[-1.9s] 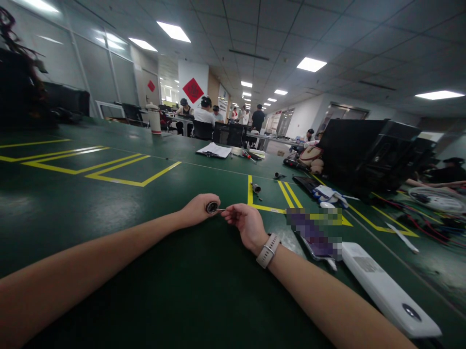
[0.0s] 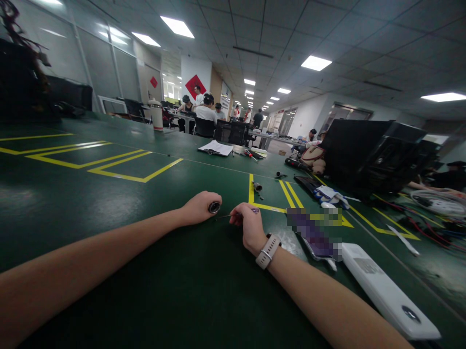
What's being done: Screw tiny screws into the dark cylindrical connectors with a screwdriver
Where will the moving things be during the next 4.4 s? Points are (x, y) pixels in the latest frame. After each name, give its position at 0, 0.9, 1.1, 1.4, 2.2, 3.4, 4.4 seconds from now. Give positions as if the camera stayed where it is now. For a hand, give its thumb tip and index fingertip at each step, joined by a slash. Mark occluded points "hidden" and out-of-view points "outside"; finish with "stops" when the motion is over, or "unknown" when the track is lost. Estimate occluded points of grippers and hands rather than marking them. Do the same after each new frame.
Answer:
right hand: (237, 210)/(232, 215) (231, 208)/(226, 215) (226, 210)/(221, 217) (234, 204)/(229, 209) (235, 204)/(230, 208) (239, 204)/(235, 210) (227, 210)/(223, 217)

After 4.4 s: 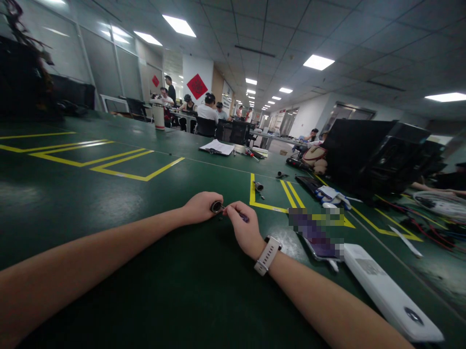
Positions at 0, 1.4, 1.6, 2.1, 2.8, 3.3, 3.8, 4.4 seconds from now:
dark cylindrical connector: (216, 207) (217, 205) (219, 209) (219, 209) (228, 205) (214, 217) (211, 212) hidden
purple-handled screwdriver: (239, 214) (238, 210) (238, 211) (239, 211) (247, 203) (256, 199) stops
left hand: (220, 209)/(217, 211) (219, 207)/(217, 209) (217, 208)/(218, 211) (216, 208)/(218, 212) (231, 210)/(224, 215) (249, 259)/(239, 238) (239, 224)/(235, 226) (189, 185)/(186, 189)
right hand: (229, 209)/(224, 216) (239, 205)/(234, 208) (236, 206)/(232, 211) (240, 206)/(236, 209) (250, 199)/(248, 201) (259, 195)/(257, 196) stops

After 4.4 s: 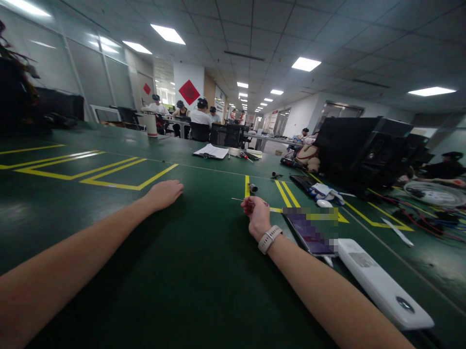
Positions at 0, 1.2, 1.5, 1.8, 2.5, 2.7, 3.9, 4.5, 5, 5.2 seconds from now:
dark cylindrical connector: hidden (128, 184) (143, 188) stops
dark cylindrical connector: (253, 188) (244, 190) (242, 190) (220, 210) (191, 245) (191, 252) (179, 235) (180, 236) (185, 229) (188, 227)
purple-handled screwdriver: (248, 203) (247, 192) (246, 190) (229, 209) (210, 235) (220, 225) (215, 225) (212, 231) (231, 227) (232, 227)
left hand: (182, 192)/(179, 196) (176, 185)/(174, 182) (181, 187)/(178, 186) (187, 199)/(186, 198) (192, 240)/(192, 234) (194, 252)/(197, 239) (186, 248)/(194, 236) (187, 251)/(193, 236) (191, 241)/(196, 220) (194, 238)/(197, 218)

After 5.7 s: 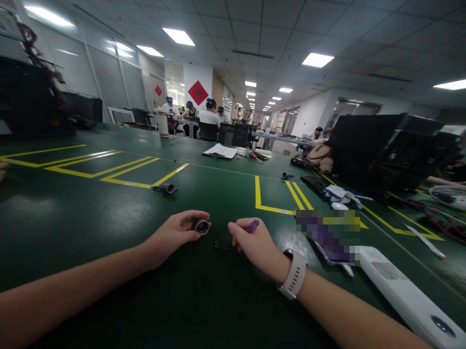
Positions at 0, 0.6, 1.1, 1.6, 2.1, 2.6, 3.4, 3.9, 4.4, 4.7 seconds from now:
purple-handled screwdriver: (245, 230) (233, 250) (244, 236) (235, 245) (228, 258) (219, 256) (216, 263) (244, 230) (245, 234) (236, 244)
left hand: (204, 237)/(209, 216) (203, 234)/(207, 215) (204, 234)/(209, 216) (204, 234)/(209, 216) (202, 234)/(208, 217) (202, 234)/(208, 218) (204, 229)/(208, 222) (205, 229)/(207, 219) (208, 233)/(210, 218) (210, 226)/(213, 216)
right hand: (230, 223)/(235, 246) (218, 248)/(217, 257) (232, 223)/(234, 243) (216, 236)/(224, 261) (211, 254)/(210, 263) (207, 260)/(200, 251) (203, 273)/(195, 254) (239, 214)/(237, 231) (231, 224)/(231, 247) (220, 236)/(221, 256)

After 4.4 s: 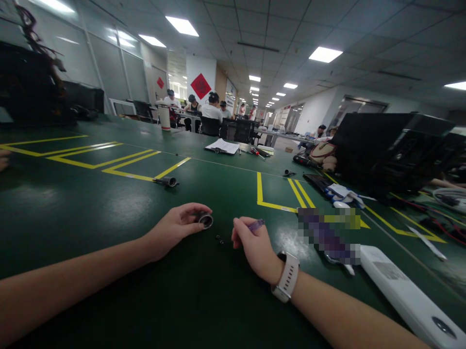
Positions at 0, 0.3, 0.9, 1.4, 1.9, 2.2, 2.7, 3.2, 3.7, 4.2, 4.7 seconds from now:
purple-handled screwdriver: (248, 230) (238, 239) (228, 249) (220, 257) (246, 231) (244, 228) (232, 246) (235, 246) (242, 231) (239, 231) (236, 232)
right hand: (233, 219)/(233, 241) (222, 230)/(223, 250) (217, 248)/(212, 247) (212, 256)/(205, 253) (235, 221)/(231, 235) (236, 216)/(234, 229) (219, 238)/(221, 251) (222, 238)/(220, 247) (230, 221)/(227, 236) (225, 225)/(224, 235) (221, 228)/(220, 236)

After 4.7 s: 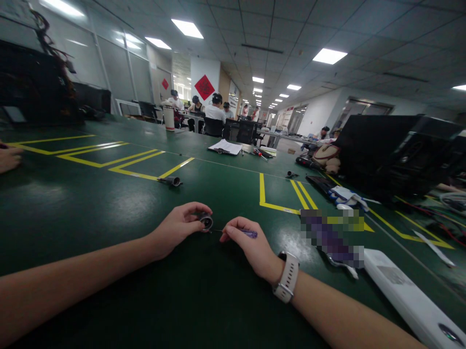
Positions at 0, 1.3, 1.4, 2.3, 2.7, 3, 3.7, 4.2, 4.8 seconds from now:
purple-handled screwdriver: (239, 232) (243, 230) (244, 231) (227, 257) (228, 254) (224, 251) (225, 252) (225, 254) (227, 255)
left hand: (211, 227)/(212, 213) (211, 232)/(216, 217) (211, 231)/(215, 216) (211, 223)/(210, 212) (207, 218)/(206, 209) (209, 223)/(209, 212) (210, 223)/(214, 217) (210, 222)/(214, 217) (211, 226)/(213, 213)
right hand: (225, 228)/(223, 236) (233, 221)/(228, 234) (234, 221)/(229, 235) (214, 253)/(214, 259) (215, 253)/(211, 253) (212, 251)/(207, 248) (212, 250)/(208, 249) (213, 250)/(208, 249) (215, 255)/(211, 255)

